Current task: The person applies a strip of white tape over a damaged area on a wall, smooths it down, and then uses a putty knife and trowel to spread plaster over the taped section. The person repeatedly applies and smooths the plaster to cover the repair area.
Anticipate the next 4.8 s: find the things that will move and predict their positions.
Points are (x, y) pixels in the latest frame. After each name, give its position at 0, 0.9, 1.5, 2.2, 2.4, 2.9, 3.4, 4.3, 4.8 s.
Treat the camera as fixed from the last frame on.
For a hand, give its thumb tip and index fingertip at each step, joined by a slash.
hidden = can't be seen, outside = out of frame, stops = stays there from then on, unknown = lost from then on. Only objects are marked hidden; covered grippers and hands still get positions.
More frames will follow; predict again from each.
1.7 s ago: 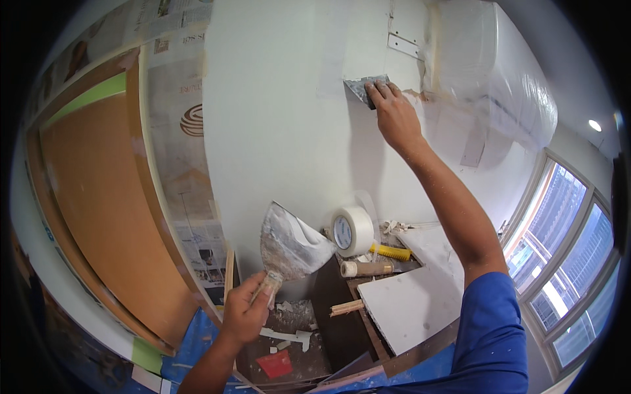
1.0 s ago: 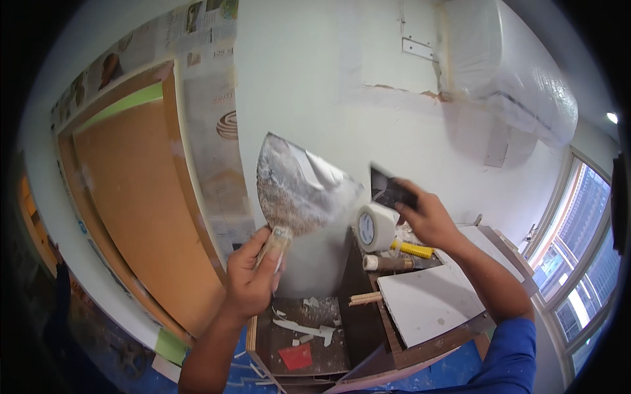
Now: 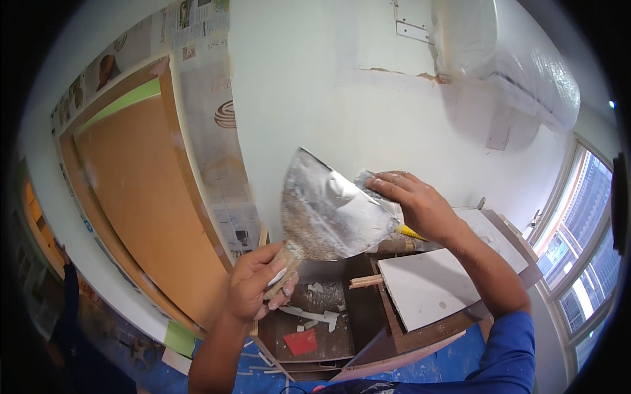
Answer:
wide putty knife with wooden handle: (323, 217) (318, 263) (321, 269) stops
flat dark metal scraper: (375, 187) (351, 16) (346, 62) (348, 69) (348, 66) (343, 40) (344, 120) (334, 71) (384, 97)
left hand: (279, 259)/(296, 242) (294, 292)/(295, 276) (296, 299)/(297, 283) (297, 301)/(297, 284) (297, 299)/(298, 284) (297, 300)/(298, 284) (297, 299)/(298, 284) (297, 296)/(299, 283) (295, 294)/(297, 284)
right hand: (398, 199)/(372, 176) (368, 18)/(356, 9) (362, 74)/(349, 58) (365, 84)/(350, 63) (372, 74)/(356, 58) (366, 51)/(351, 38) (364, 129)/(352, 108) (361, 78)/(341, 65) (400, 113)/(389, 98)

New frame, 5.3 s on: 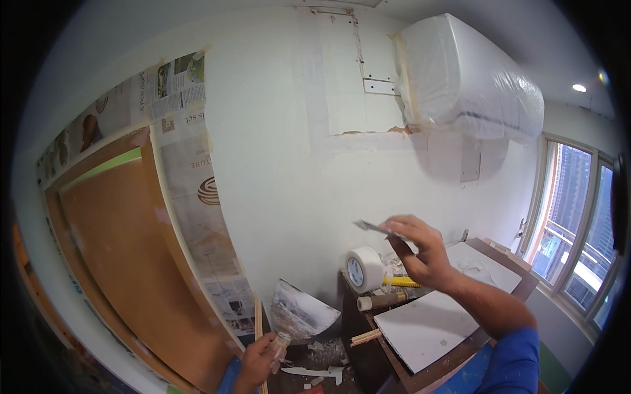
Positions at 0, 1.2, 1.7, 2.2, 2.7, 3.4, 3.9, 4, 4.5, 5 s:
wide putty knife with wooden handle: (298, 315) (339, 229) (346, 224) (341, 254) (314, 243) (300, 245) (305, 250) (304, 254) (295, 254) (300, 253)
flat dark metal scraper: (378, 230) (412, 253) (434, 240) (407, 245) (364, 245) (338, 240) (342, 245) (339, 248) (334, 246) (341, 247)
left hand: (277, 345)/(285, 337) (343, 268)/(337, 267) (356, 260)/(354, 260) (364, 275)/(364, 270) (352, 260)/(343, 259) (321, 251)/(314, 245) (326, 256)/(320, 251) (328, 258)/(322, 252) (324, 256)/(316, 250) (327, 258)/(320, 252)
right hand: (396, 242)/(382, 228) (419, 268)/(415, 248) (437, 255)/(436, 238) (415, 251)/(411, 244) (368, 259)/(367, 258) (359, 43)/(361, 28) (358, 32)/(353, 14) (359, 31)/(354, 13) (359, 26)/(360, 8) (362, 25)/(363, 13)

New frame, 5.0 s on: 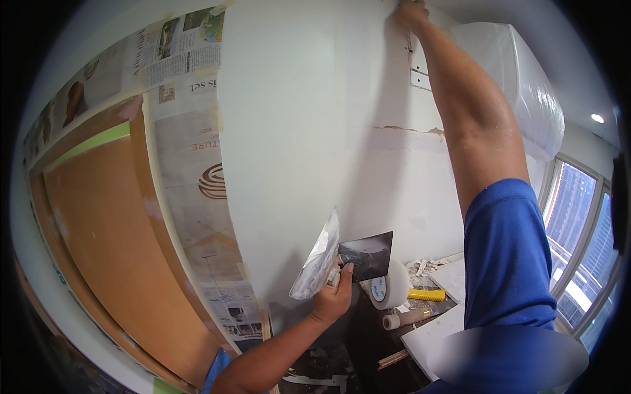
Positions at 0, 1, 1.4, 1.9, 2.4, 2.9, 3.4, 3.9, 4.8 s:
wide putty knife with wooden handle: (318, 260) (324, 262) (322, 264) (334, 265) (337, 263) (342, 263) (338, 266) (330, 271) (337, 276)
flat dark metal scraper: (366, 256) (369, 257) (367, 257) (372, 259) (373, 259) (377, 261) (377, 261) (373, 260) (377, 264)
small torn scrap of tan and white paper: hidden hidden hidden hidden hidden hidden outside (400, 6) hidden
right hand: (401, 12)/(402, 1) (404, 1)/outside outside/(416, 0) outside/(418, 5) outside outside/(412, 0) outside/(393, 2) (403, 12)/(404, 9) outside

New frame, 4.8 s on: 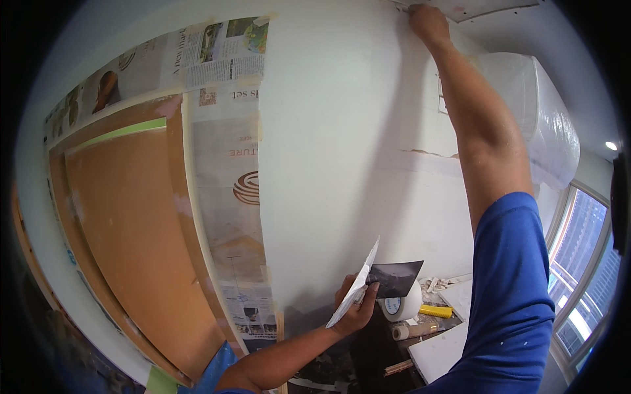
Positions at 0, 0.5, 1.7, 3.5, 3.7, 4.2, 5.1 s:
wide putty knife with wooden handle: (357, 287) (360, 287) (373, 283) (369, 289) (366, 288) (368, 289) (371, 286)
right hand: (414, 11)/(415, 13) (414, 10)/(413, 11) (413, 8)/(420, 9) (423, 24)/(423, 12) (417, 11)/(411, 4) (413, 5)/(409, 3) (421, 18)/(411, 5)

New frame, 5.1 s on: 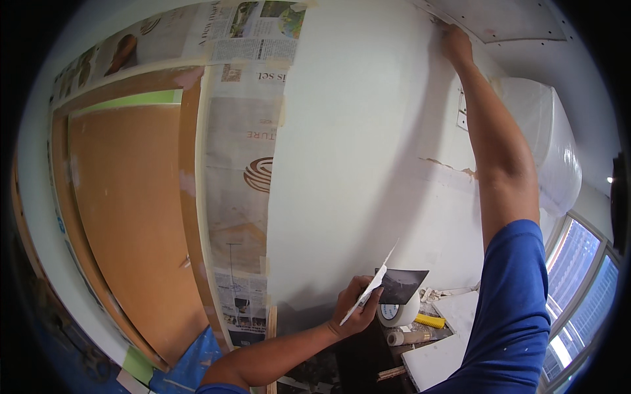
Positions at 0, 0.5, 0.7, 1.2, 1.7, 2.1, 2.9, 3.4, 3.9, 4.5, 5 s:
wide putty knife with wooden handle: (369, 289) (334, 286) (309, 263) (330, 263) (368, 259) (390, 271) (413, 286) (443, 318) (444, 329) (433, 337) (411, 322)
flat dark metal scraper: (401, 286) (391, 278) (378, 268) (400, 284) (490, 300) (475, 321) (480, 322) (492, 324) (471, 322) (461, 314) (471, 320)
small torn scrap of tan and white paper: (437, 22) (460, 173) (450, 252) (424, 379) stops
left hand: (379, 288)/(373, 283) (366, 286)/(358, 271) (359, 278)/(352, 268) (372, 289)/(364, 287) (378, 295)/(375, 298) (386, 305)/(387, 297) (393, 311)/(395, 311) (409, 334)/(415, 337) (398, 341)/(428, 320) (390, 367)/(401, 366) (371, 347)/(390, 329)
right hand: (444, 33)/(436, 20) (452, 126)/(449, 126) (454, 256)/(448, 254) (406, 320)/(403, 302) (495, 308)/(493, 301) (486, 324)/(482, 322) (487, 321)/(485, 316) (482, 325)/(489, 310) (482, 312)/(466, 310) (465, 322)/(459, 308) (490, 315)/(473, 312)

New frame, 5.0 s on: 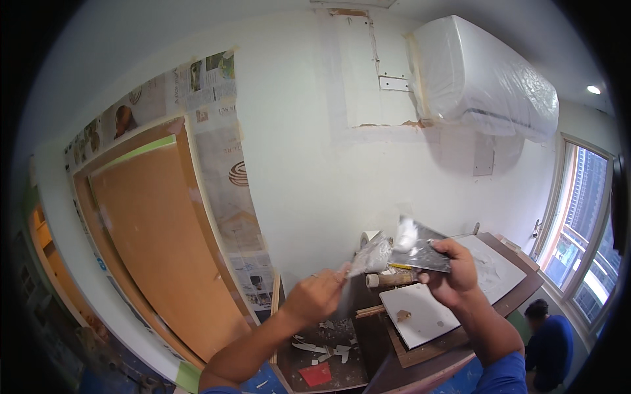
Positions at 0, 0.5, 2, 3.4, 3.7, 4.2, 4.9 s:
wide putty knife with wooden handle: (369, 258) (364, 249) (376, 247) (363, 236) (362, 235) (346, 211) (353, 221)
flat dark metal scraper: (419, 246) (396, 224) (341, 14) hidden hidden (368, 163) (374, 215)
left hand: (340, 284)/(347, 264) (327, 273)/(343, 271) (353, 260)/(360, 242) (349, 256)/(353, 237) (347, 252)/(350, 235) (330, 237)/(341, 233) (341, 244)/(339, 231)
right hand: (440, 240)/(419, 239) (408, 245)/(389, 218) (355, 19)/(347, 13) (339, 15)/(343, 14) (319, 14)/(321, 14) (389, 172)/(372, 154) (389, 206)/(380, 210)

